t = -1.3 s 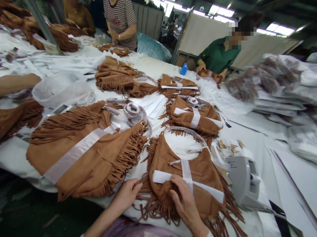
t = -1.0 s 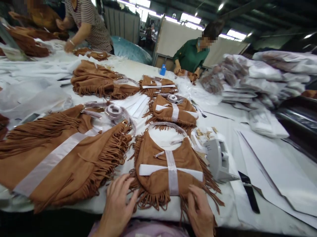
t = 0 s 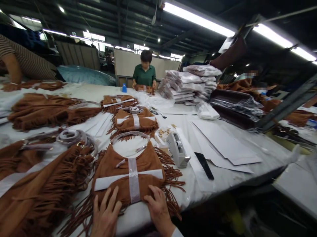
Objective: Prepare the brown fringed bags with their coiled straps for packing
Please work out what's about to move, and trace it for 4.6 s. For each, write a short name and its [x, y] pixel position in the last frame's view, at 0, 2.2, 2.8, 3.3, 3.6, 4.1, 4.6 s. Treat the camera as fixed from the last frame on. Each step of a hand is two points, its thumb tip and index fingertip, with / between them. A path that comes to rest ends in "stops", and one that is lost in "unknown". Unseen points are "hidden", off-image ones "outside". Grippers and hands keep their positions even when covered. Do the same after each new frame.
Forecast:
left hand: [113, 208]/[120, 201] [148, 178]/[158, 166] [159, 172]/[163, 175] [160, 172]/[167, 171] [157, 169]/[163, 157] [160, 169]/[162, 157] [138, 156]/[138, 151]
right hand: [153, 199]/[145, 198] [172, 170]/[171, 172] [176, 170]/[173, 172] [171, 174]/[168, 170] [171, 174]/[170, 176] [177, 178]/[171, 168] [165, 173]/[160, 164]

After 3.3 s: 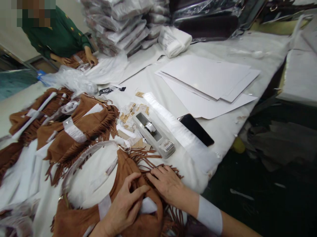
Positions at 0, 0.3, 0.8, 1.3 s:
left hand: [136, 195]/[146, 185] [134, 185]/[132, 167] [138, 184]/[134, 162] [88, 202]/[91, 185]
right hand: [154, 183]/[148, 178] [156, 180]/[155, 183] [162, 192]/[147, 185] [137, 212]/[119, 207]

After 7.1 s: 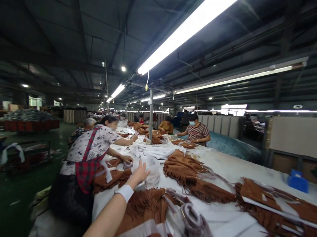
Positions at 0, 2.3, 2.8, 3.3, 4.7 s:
coiled strap in plastic wrap: hidden [240, 228] outside outside outside
coiled strap in plastic wrap: hidden [230, 200] [219, 229] [222, 236] [222, 236]
left hand: [150, 171]/[146, 163] [236, 220]/[233, 202] outside outside outside

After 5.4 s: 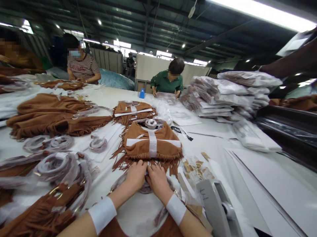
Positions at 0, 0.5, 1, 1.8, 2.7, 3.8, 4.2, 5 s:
small paper wrapping strip: hidden [183, 177] [187, 178] [195, 164] [155, 187] [148, 174] [145, 176] [149, 176]
left hand: [141, 174]/[145, 168] [141, 176]/[145, 172] [142, 176]/[144, 172] [141, 176]/[142, 171] [151, 166]/[144, 170] [153, 164]/[143, 169] [152, 163]/[142, 169] [144, 180]/[148, 173]
right hand: [149, 174]/[147, 169] [180, 179]/[181, 179] [186, 178]/[186, 179] [193, 163]/[191, 158] [157, 184]/[154, 187] [145, 182]/[143, 182] [144, 180]/[144, 181] [148, 182]/[146, 182]

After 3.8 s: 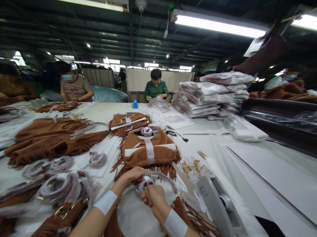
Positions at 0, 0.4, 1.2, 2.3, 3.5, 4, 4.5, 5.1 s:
left hand: [151, 170]/[143, 176] [150, 169]/[142, 176] [145, 187]/[148, 180] [150, 169]/[149, 172] [148, 180]/[146, 177] [148, 180]/[145, 177] [148, 180]/[145, 177] [149, 177]/[146, 176]
right hand: [146, 189]/[144, 189] [145, 187]/[145, 188] [149, 188]/[147, 188] [153, 182]/[153, 173] [151, 189]/[149, 189] [151, 186]/[145, 187] [149, 179]/[147, 180] [150, 177]/[149, 180]

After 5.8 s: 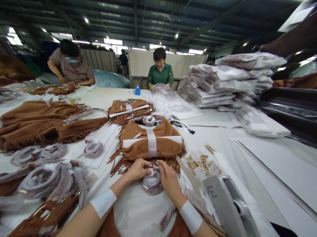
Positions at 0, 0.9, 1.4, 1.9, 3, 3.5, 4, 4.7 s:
left hand: [151, 173]/[154, 172] [151, 170]/[150, 170] [147, 168]/[149, 168] [148, 173]/[152, 167] [150, 173]/[154, 159] [149, 172]/[152, 161] [151, 166]/[152, 168] [148, 165]/[150, 167]
right hand: [161, 166]/[157, 162] [151, 171]/[149, 165] [151, 171]/[150, 166] [151, 170]/[149, 173] [150, 166]/[149, 168] [152, 173]/[150, 169] stops

